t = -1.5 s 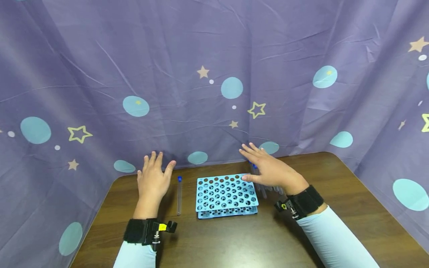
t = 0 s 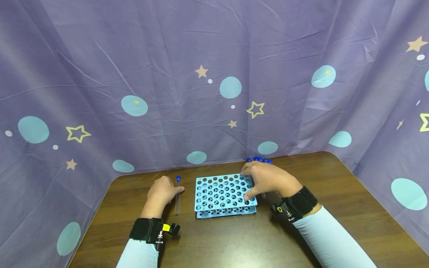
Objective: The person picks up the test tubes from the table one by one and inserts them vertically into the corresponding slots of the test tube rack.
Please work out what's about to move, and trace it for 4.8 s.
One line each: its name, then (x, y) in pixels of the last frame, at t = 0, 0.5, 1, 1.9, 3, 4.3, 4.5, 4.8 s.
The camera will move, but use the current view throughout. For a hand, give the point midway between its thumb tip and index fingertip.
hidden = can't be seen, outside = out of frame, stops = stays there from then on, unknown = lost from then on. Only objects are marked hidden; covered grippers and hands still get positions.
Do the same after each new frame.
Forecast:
clear test tube with blue cap: (178, 195) (176, 196) (175, 194) (174, 189) (177, 179) (179, 161) stops
left hand: (174, 192) (173, 193) (171, 192) (170, 183) (172, 176) (174, 160) stops

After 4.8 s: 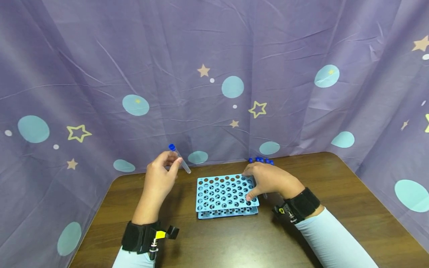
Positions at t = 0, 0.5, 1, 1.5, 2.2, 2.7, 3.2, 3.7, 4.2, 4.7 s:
clear test tube with blue cap: (180, 159) (185, 161) (190, 163) (195, 167) (198, 170) (198, 173) stops
left hand: (175, 158) (180, 159) (185, 162) (190, 165) (194, 168) (194, 172) stops

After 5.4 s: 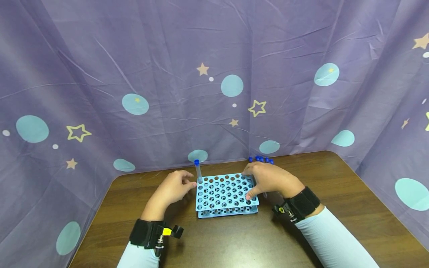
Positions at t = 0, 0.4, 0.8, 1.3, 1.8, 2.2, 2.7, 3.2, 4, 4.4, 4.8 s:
left hand: (190, 181) (190, 189) (193, 191) (194, 193) (193, 194) (193, 194) (194, 193) (194, 185) stops
right hand: (239, 187) (240, 187) (239, 187) (239, 187) (239, 187) (239, 187) (249, 168) (269, 169) (274, 173) stops

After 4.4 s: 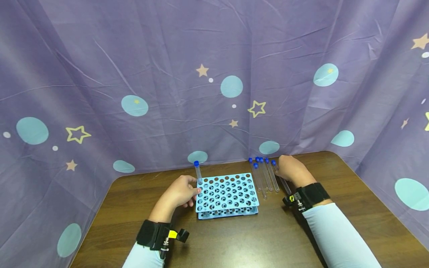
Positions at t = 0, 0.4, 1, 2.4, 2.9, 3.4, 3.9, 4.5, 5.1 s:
clear test tube with blue cap: (282, 178) (281, 178) (282, 177) (270, 151) (261, 146) (248, 145) (241, 145) (228, 147) (216, 153)
right hand: (274, 174) (274, 174) (274, 172) (264, 145) (256, 141) (244, 143) (236, 143) (224, 146) (212, 152)

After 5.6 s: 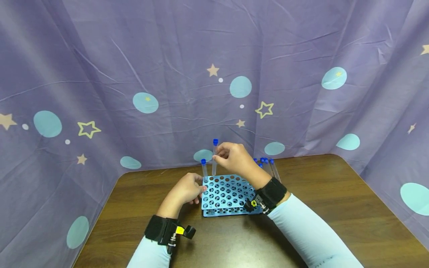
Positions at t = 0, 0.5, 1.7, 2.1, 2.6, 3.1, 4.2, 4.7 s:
clear test tube with blue cap: (214, 158) (211, 163) (211, 171) stops
right hand: (209, 157) (205, 162) (205, 170) (205, 171) (206, 172) (214, 169) (255, 154) (264, 160)

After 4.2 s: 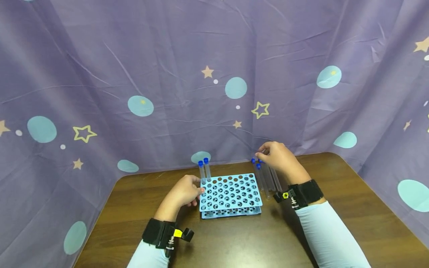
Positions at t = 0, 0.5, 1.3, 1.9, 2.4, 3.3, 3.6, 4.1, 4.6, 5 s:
clear test tube with blue cap: (276, 176) (276, 176) (276, 176) (275, 175) (276, 176) (277, 167) (275, 160) (267, 148) (255, 144) (242, 148)
right hand: (252, 155) (262, 160) (266, 168) (268, 171) (268, 172) (272, 165) (269, 154) (261, 142) (251, 140) (238, 144)

